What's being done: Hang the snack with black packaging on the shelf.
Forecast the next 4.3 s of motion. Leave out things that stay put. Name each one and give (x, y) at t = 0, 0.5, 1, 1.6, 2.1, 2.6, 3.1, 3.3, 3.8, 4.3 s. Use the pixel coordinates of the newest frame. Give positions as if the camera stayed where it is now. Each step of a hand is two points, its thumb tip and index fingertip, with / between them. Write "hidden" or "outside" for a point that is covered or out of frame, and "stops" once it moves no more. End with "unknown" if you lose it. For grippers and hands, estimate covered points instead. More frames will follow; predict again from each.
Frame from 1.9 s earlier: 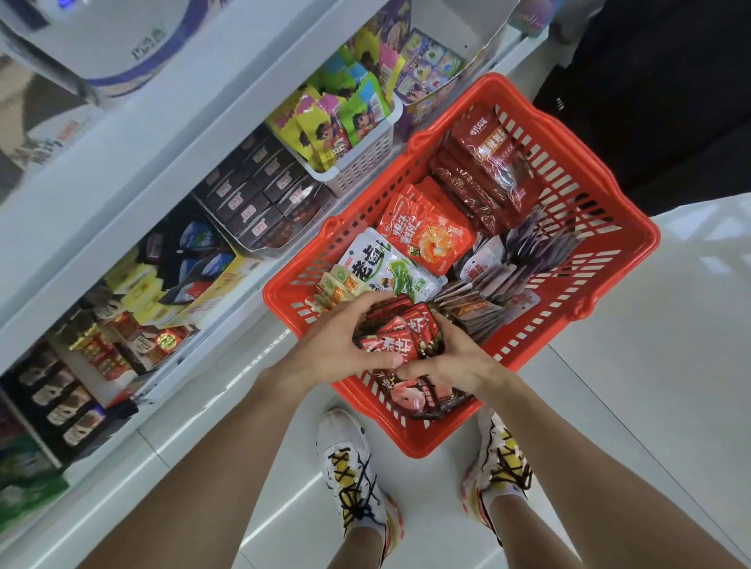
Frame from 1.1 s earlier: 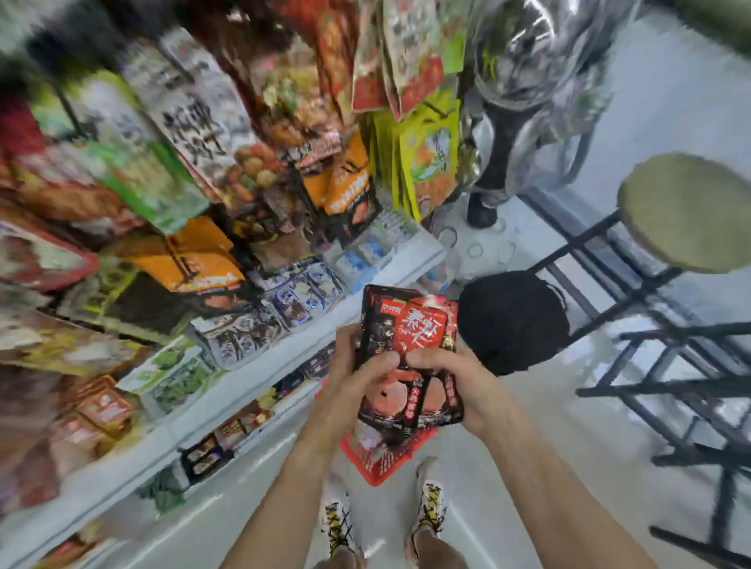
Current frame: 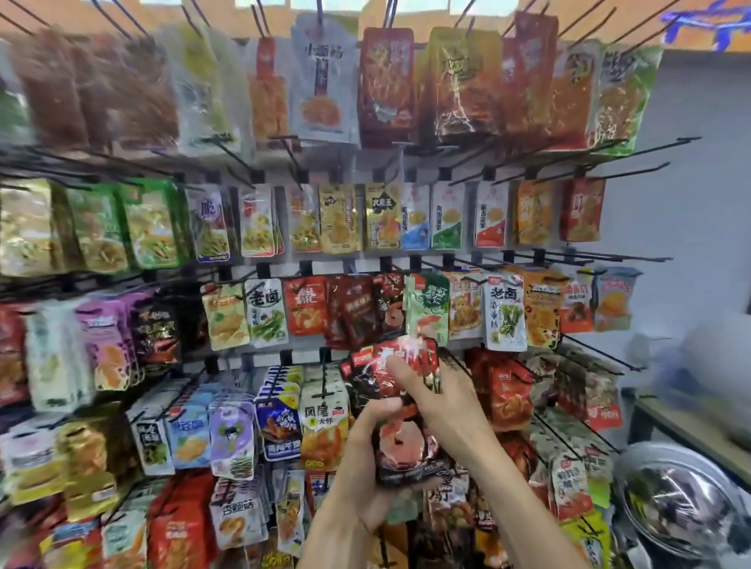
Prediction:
stack of black and red shrimp snack packets: (399, 408) (360, 372) (370, 363) (351, 351) (333, 360) (334, 351) (345, 350) (353, 351) (344, 353) (333, 359)
black and red shrimp snack packet: hidden hidden (375, 357) (396, 335) (399, 313) (390, 309) (370, 283) stops
black and red shrimp snack packet: hidden hidden hidden hidden (338, 354) (339, 344) (349, 344) (363, 346) (388, 338) (401, 318)
left hand: (415, 413)/(442, 421) (374, 368)/(390, 374) (373, 348)/(395, 357) (363, 340)/(380, 350) (335, 354)/(351, 364) (350, 350)/(357, 358) (356, 345)/(371, 357) (375, 349)/(382, 355) (362, 340)/(383, 354) (342, 349)/(358, 361)
right hand: (391, 360)/(399, 381) (358, 352)/(397, 334) (390, 341)/(413, 324) (402, 318)/(416, 307) (404, 295)/(411, 279) (390, 290)/(400, 281) (378, 315)/(385, 313) (361, 332)/(380, 323) (396, 318)/(402, 311) (409, 300)/(415, 288)

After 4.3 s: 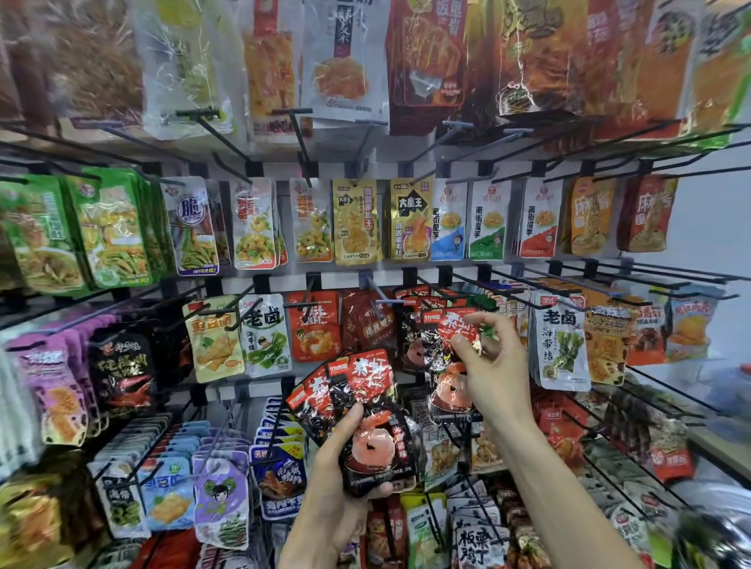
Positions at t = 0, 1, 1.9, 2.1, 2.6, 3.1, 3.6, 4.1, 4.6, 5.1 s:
stack of black and red shrimp snack packets: (358, 422) (373, 414) (376, 419) (372, 421) (371, 416) (371, 416) (388, 409) (364, 398) (361, 400) (359, 405)
black and red shrimp snack packet: (452, 364) (418, 332) (418, 332) (418, 332) (418, 332) hidden hidden hidden hidden hidden
black and red shrimp snack packet: (373, 422) (387, 416) (455, 358) (451, 361) (451, 361) (436, 344) (427, 328) hidden hidden hidden
black and red shrimp snack packet: hidden hidden (388, 419) (381, 422) (382, 419) (383, 418) (405, 411) (448, 367) (448, 361) (426, 339)
left hand: (371, 408)/(393, 424) (387, 401)/(408, 420) (384, 404)/(407, 410) (376, 403)/(403, 414) (376, 403)/(398, 414) (377, 401)/(403, 415) (399, 392)/(421, 400) (374, 381)/(404, 399) (369, 381)/(379, 419) (371, 390)/(393, 419)
right hand: (455, 334)/(464, 319) (428, 346)/(437, 342) (463, 325)/(475, 311) (459, 328)/(460, 312) (459, 327)/(457, 306) (435, 317)/(439, 302) (404, 368)/(430, 354) (455, 335)/(460, 318) (458, 328)/(457, 305) (430, 333)/(440, 310)

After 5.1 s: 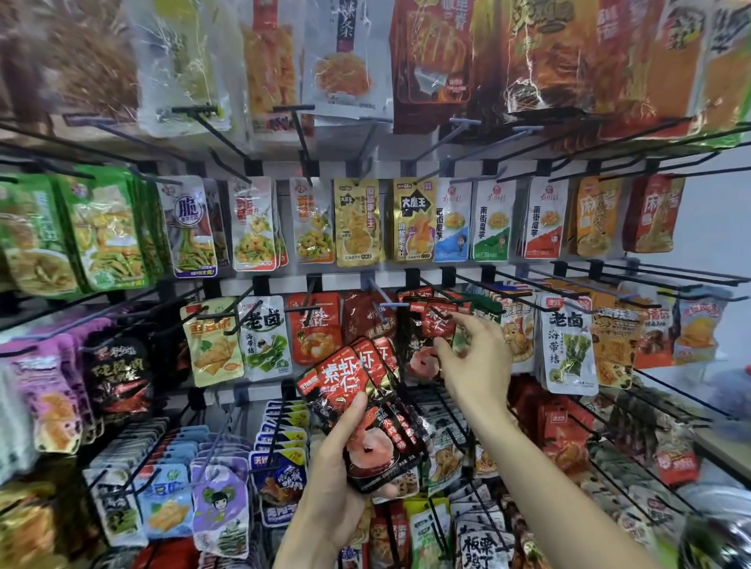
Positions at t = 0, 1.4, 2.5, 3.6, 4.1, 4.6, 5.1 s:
stack of black and red shrimp snack packets: (364, 413) (391, 431) (397, 428) (383, 428) (383, 431) (394, 433) (382, 437)
black and red shrimp snack packet: hidden (455, 363) (439, 330) hidden hidden hidden hidden
black and red shrimp snack packet: hidden hidden (445, 402) (457, 363) (439, 347) (440, 319) hidden
black and red shrimp snack packet: hidden hidden hidden hidden hidden (452, 383) (462, 364)
left hand: (377, 397)/(399, 427) (402, 436)/(432, 428) (405, 425)/(433, 434) (387, 421)/(420, 427) (400, 434)/(422, 425) (403, 420)/(446, 427) (388, 424)/(413, 426)
right hand: (435, 337)/(446, 313) (463, 329)/(462, 317) (429, 381)/(426, 375) (466, 329)/(463, 312) (439, 334)/(449, 312) (470, 363)/(483, 345) (456, 320)/(463, 309)

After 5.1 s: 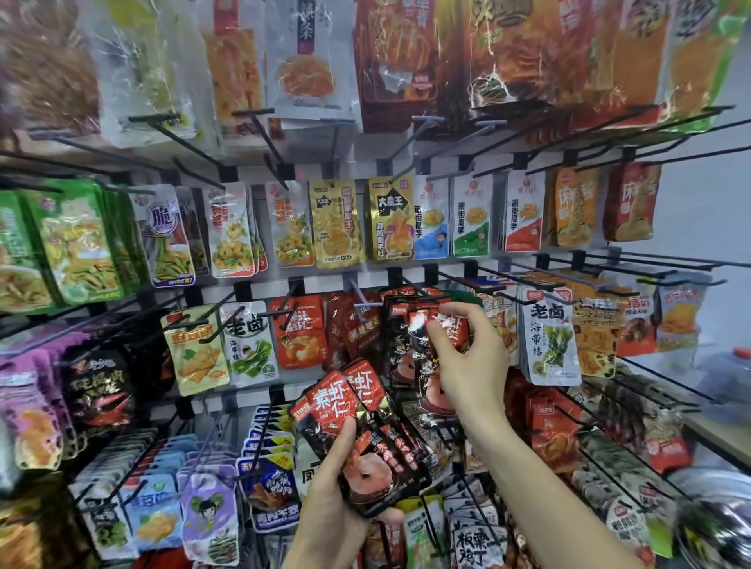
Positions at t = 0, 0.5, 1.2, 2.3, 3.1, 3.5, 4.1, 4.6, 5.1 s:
stack of black and red shrimp snack packets: (358, 438) (354, 437) (371, 431) (366, 396) (352, 395) (365, 406) (357, 405) (391, 398) (394, 391)
black and red shrimp snack packet: (438, 361) (424, 356) (412, 339) hidden hidden hidden hidden hidden hidden
black and red shrimp snack packet: hidden hidden hidden (425, 359) (420, 344) hidden hidden hidden hidden
black and red shrimp snack packet: hidden hidden hidden hidden hidden (424, 368) (426, 360) (417, 325) hidden
left hand: (362, 425)/(391, 425) (351, 427)/(380, 428) (382, 418)/(411, 433) (366, 385)/(384, 396) (353, 388)/(372, 418) (378, 386)/(371, 418) (364, 387)/(368, 415) (403, 385)/(403, 395) (416, 374)/(404, 381)
right hand: (430, 317)/(437, 307) (420, 317)/(429, 308) (396, 384)/(388, 378) (429, 319)/(460, 317) (417, 316)/(430, 301) (441, 342)/(456, 332) (450, 336)/(439, 305) (413, 353)/(416, 338) (455, 332)/(464, 333)

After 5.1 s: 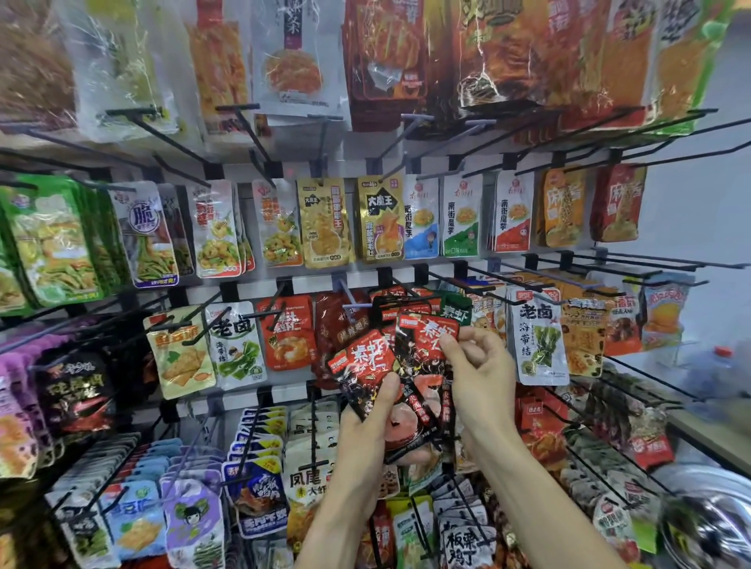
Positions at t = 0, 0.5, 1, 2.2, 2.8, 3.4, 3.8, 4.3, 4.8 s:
stack of black and red shrimp snack packets: (384, 393) (335, 404) (366, 393) (350, 398) (401, 396) (428, 377) stops
black and red shrimp snack packet: (426, 366) (422, 362) (409, 322) hidden hidden hidden hidden hidden hidden
black and red shrimp snack packet: hidden hidden hidden (415, 361) (409, 323) hidden hidden hidden hidden
left hand: (405, 376)/(394, 382) (335, 386)/(320, 421) (374, 379)/(357, 399) (368, 383)/(378, 411) (423, 395)/(406, 377) (444, 371)/(421, 342) (446, 371)/(410, 312) (439, 362)/(404, 303) (437, 360)/(399, 304)
right hand: (445, 333)/(454, 334) (423, 318)/(423, 305) (405, 337)/(406, 327) (408, 317)/(418, 306) (401, 350)/(416, 343) (445, 334)/(457, 324) (441, 328)/(455, 316) (439, 325)/(454, 317) (438, 328)/(445, 314)

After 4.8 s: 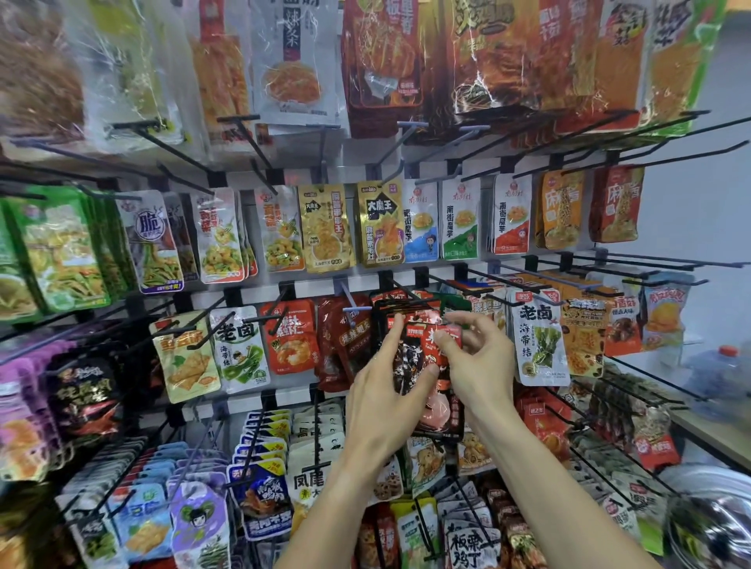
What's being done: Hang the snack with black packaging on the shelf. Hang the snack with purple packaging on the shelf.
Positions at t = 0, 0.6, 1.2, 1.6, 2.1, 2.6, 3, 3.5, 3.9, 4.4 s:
stack of black and red shrimp snack packets: (427, 378) (422, 378) (418, 365) (421, 365) (413, 350) (409, 349) (410, 354) (410, 354) hidden hidden
left hand: (437, 361)/(399, 306) (414, 345)/(401, 324) (400, 321)/(397, 334) (401, 314)/(402, 340) (405, 353)/(381, 329) (398, 359)/(377, 324) (408, 416)/(390, 377) outside outside outside
right hand: (437, 330)/(444, 315) (432, 334)/(436, 329) (427, 316)/(434, 309) (426, 312)/(434, 308) (421, 368)/(426, 346) (412, 365)/(419, 342) (449, 443)/(461, 412) outside outside outside

